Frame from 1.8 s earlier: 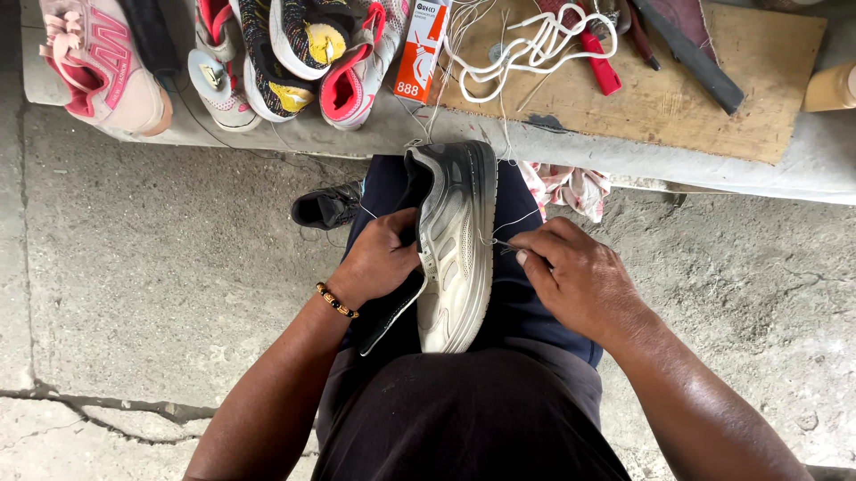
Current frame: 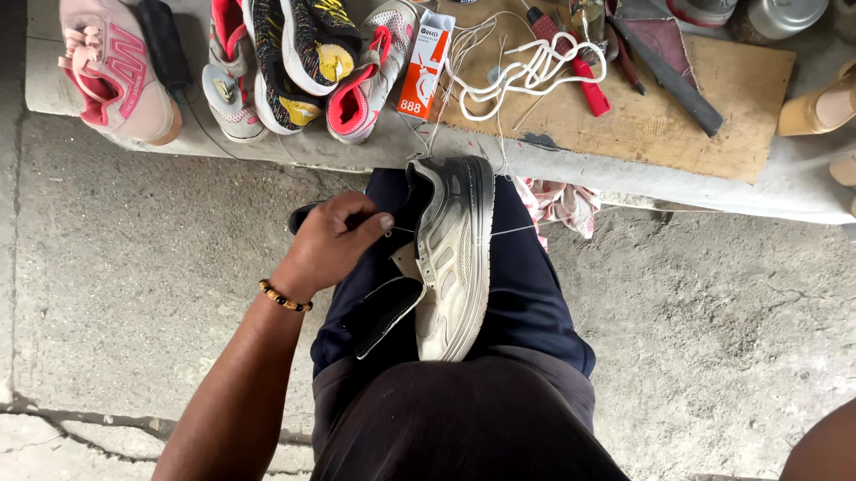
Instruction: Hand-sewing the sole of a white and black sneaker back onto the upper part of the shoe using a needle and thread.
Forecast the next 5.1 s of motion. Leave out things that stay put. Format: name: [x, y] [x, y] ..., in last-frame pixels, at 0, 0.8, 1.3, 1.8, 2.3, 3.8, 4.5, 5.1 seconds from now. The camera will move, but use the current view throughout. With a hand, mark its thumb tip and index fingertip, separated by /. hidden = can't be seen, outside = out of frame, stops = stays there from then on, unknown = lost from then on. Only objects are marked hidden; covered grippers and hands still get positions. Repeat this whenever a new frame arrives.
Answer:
white and black sneaker: [451, 257] [454, 261] [455, 261] [458, 262] [456, 260] [456, 266] [453, 300] [452, 325]
sewing awl: hidden [516, 247] [496, 261] [576, 244] [510, 276] [494, 261] [491, 291] [491, 313]
thin white sewing thread: [511, 231] [493, 249] [485, 250] [510, 236] [506, 266] stops
left hand: [381, 213]/[385, 218] [416, 240]/[421, 229] [385, 206]/[349, 225] [454, 267]/[453, 246] [459, 274]/[455, 263] [459, 265]/[459, 256] [451, 304]/[457, 288] [452, 332]/[455, 323]

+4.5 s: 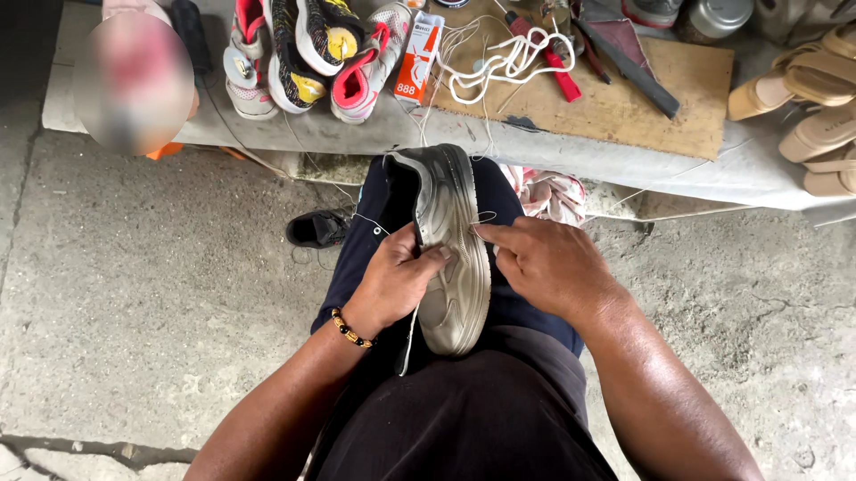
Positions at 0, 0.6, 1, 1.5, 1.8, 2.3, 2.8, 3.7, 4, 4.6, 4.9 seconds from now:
white and black sneaker: [447, 249] [445, 262] [454, 256] [464, 274] [464, 287] [468, 279] [464, 237] [460, 222] [456, 231] [452, 251] [451, 263]
sewing awl: [481, 231] [482, 246] [491, 237] [502, 266] [500, 271] [507, 281] [500, 220] [493, 201] [490, 208] [480, 223] [480, 237]
thin white sewing thread: [487, 215] [487, 215] [487, 215] [487, 215] [487, 215] [487, 215] [487, 215] [392, 183] [403, 193] [369, 202] [369, 210]
left hand: [444, 250]/[450, 239] [445, 268]/[448, 261] [465, 258]/[466, 249] [472, 305]/[473, 285] [473, 295]/[474, 275] [474, 296]/[470, 278] [472, 237]/[478, 223] [421, 174]/[409, 175] [383, 189]/[385, 193] [436, 222]/[438, 222] [460, 239]/[456, 238]
right hand: [507, 247]/[478, 229] [506, 265]/[481, 243] [518, 257]/[489, 235] [529, 278]/[503, 275] [524, 283]/[493, 275] [531, 284]/[497, 273] [522, 235]/[497, 223] [505, 206]/[492, 198] [493, 212]/[492, 210] [482, 218]/[484, 221] [482, 232]/[479, 235]

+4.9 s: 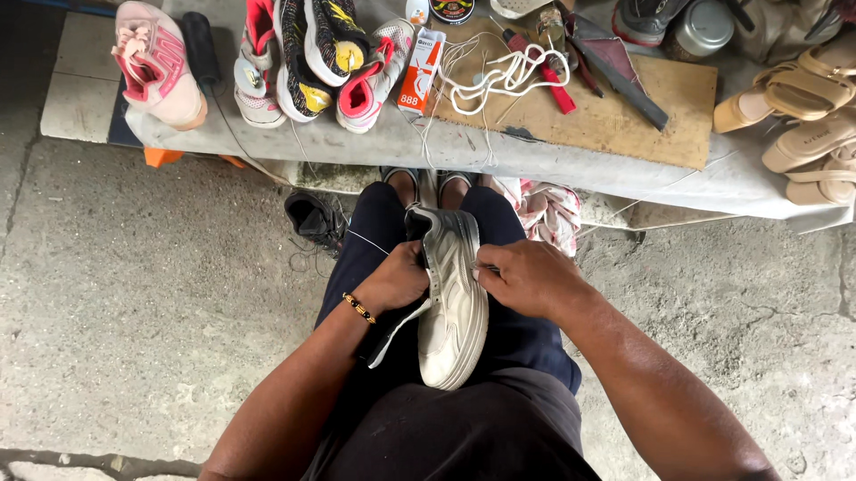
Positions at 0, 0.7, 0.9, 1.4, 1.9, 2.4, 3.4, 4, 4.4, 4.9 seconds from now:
white and black sneaker: [449, 294] [451, 292] [454, 289] [449, 283] [453, 283] [454, 284] [449, 280] [453, 278] [453, 271] [455, 203]
sewing awl: [477, 271] [522, 257] [504, 257] [490, 253] [497, 254] [535, 239] [489, 241] [494, 247] [514, 235] [548, 240]
thin white sewing thread: [370, 242] [490, 253] [487, 251] [483, 238] [488, 243] [505, 241] [480, 235] [487, 236] [488, 239] [509, 226]
left hand: [458, 270]/[454, 268] [442, 267]/[442, 263] [436, 273]/[434, 266] [387, 236]/[394, 215] [420, 246]/[428, 235] [439, 268]/[437, 263] [442, 254]/[441, 251] [418, 255]/[410, 254] [420, 219]/[407, 223] [463, 233]/[466, 206]
right hand: [479, 267]/[477, 269] [520, 258]/[514, 284] [489, 276]/[500, 283] [497, 257]/[490, 252] [508, 257]/[499, 250] [546, 247]/[532, 229] [489, 256]/[485, 235] [463, 257]/[493, 269] [492, 249]/[498, 244] [548, 250]/[534, 244]

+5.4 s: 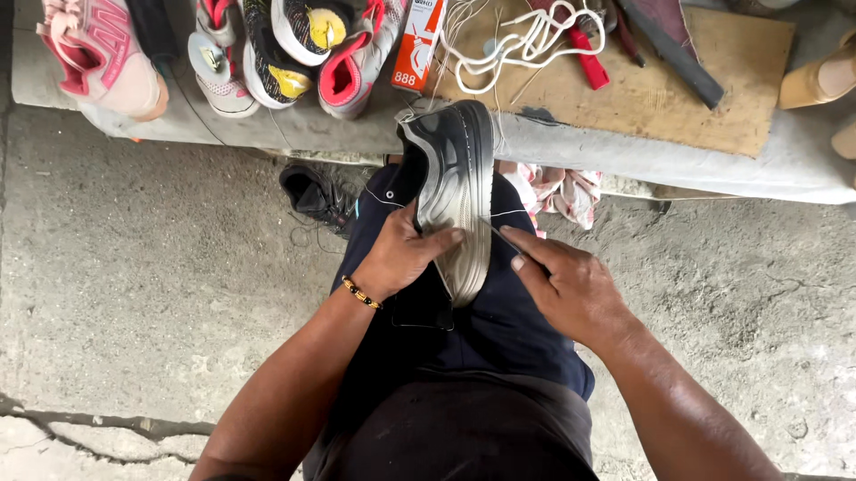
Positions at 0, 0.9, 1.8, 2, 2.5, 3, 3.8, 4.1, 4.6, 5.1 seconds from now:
white and black sneaker: [453, 200] [452, 200] [452, 209] [456, 209] [453, 212] [466, 214] [460, 205] [458, 204] [449, 212] [449, 209]
sewing awl: [510, 242] [492, 233] [473, 221] [477, 221] [488, 232] [481, 235] [542, 217] [500, 224] [496, 217] [495, 230]
thin white sewing thread: [507, 214] [507, 214] [507, 214] [507, 214] [396, 203] [393, 191] [507, 215] [502, 215] [485, 219] [498, 216]
left hand: [462, 228]/[460, 203] [461, 235]/[462, 225] [454, 227]/[454, 230] [454, 229]/[452, 228] [371, 191]/[377, 194] [452, 228]/[460, 217] [440, 225]/[445, 213] [394, 193]/[395, 187] [397, 201]/[406, 180] [400, 206]/[413, 189]
right hand: [518, 252]/[505, 223] [522, 253]/[500, 227] [499, 250]/[478, 224] [497, 246]/[479, 222] [492, 236]/[494, 229] [487, 232]/[499, 231] [527, 219]/[536, 251] [465, 248]/[495, 247] [513, 228]/[501, 213] [512, 236]/[501, 223]

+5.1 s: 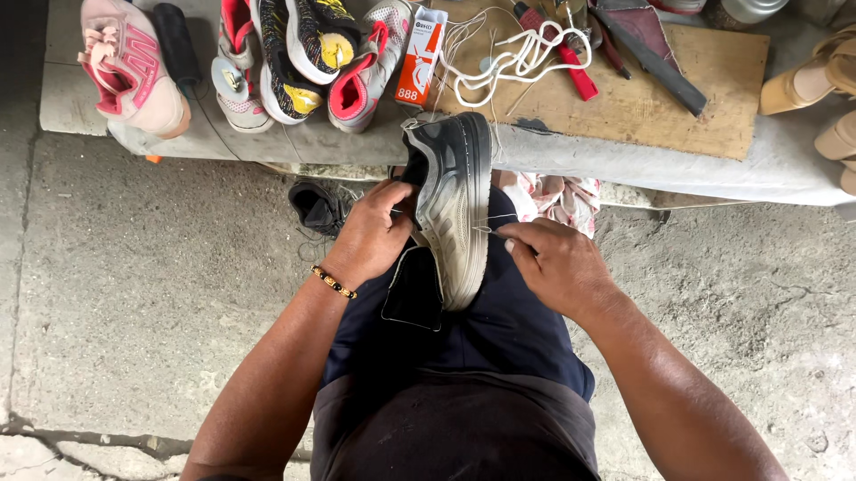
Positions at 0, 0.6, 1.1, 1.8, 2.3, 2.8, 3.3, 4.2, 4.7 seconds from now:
white and black sneaker: [452, 210] [453, 210] [453, 211] [453, 210] [446, 215] [446, 215] [446, 215] [450, 217] [464, 287]
sewing awl: [496, 234] [502, 228] [498, 222] [495, 237] [624, 343] [548, 282] [639, 332] [508, 238] [513, 274]
thin white sewing thread: [498, 219] [499, 219] [486, 223] [498, 226] [571, 277] [572, 273] [558, 250] [535, 284] [552, 323]
left hand: [406, 214]/[418, 197] [408, 218]/[422, 200] [410, 219]/[422, 202] [406, 211]/[421, 188] [498, 243]/[503, 246] [556, 290]/[564, 271] [540, 243]/[548, 246] [457, 229]/[453, 218] [458, 259]/[457, 261]
right hand: [512, 239]/[501, 228] [517, 236]/[506, 224] [514, 228]/[502, 218] [511, 242]/[498, 235] [627, 356]/[593, 316] [537, 268]/[532, 274] [683, 319]/[668, 269] [499, 249]/[494, 247] [488, 277]/[513, 267]

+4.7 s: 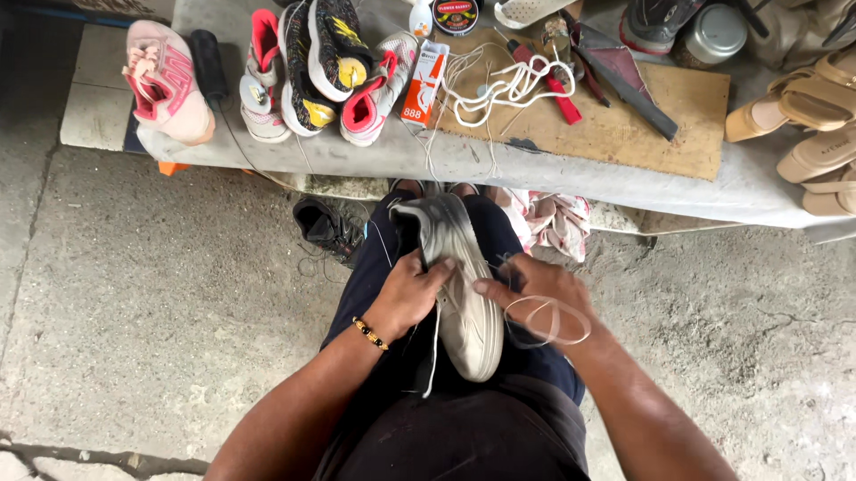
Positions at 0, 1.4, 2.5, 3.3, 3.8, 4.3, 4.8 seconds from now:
white and black sneaker: [460, 285] [464, 279] [455, 300] stops
sewing awl: [506, 274] [549, 282] [536, 279] [511, 302] [506, 298] [502, 292] [484, 291]
thin white sewing thread: [542, 318] [524, 330] [523, 338] stops
left hand: [455, 259]/[454, 263] [410, 197]/[390, 192] [459, 316]/[450, 294] [466, 306]/[464, 298] [463, 304]/[463, 295] [464, 304]/[463, 301] [473, 308]/[468, 307]
right hand: [483, 276]/[506, 269] [545, 250]/[545, 250] [523, 281]/[519, 270] [527, 315]/[505, 288] [524, 310]/[500, 290] [535, 308]/[507, 294] [518, 301]/[493, 298]

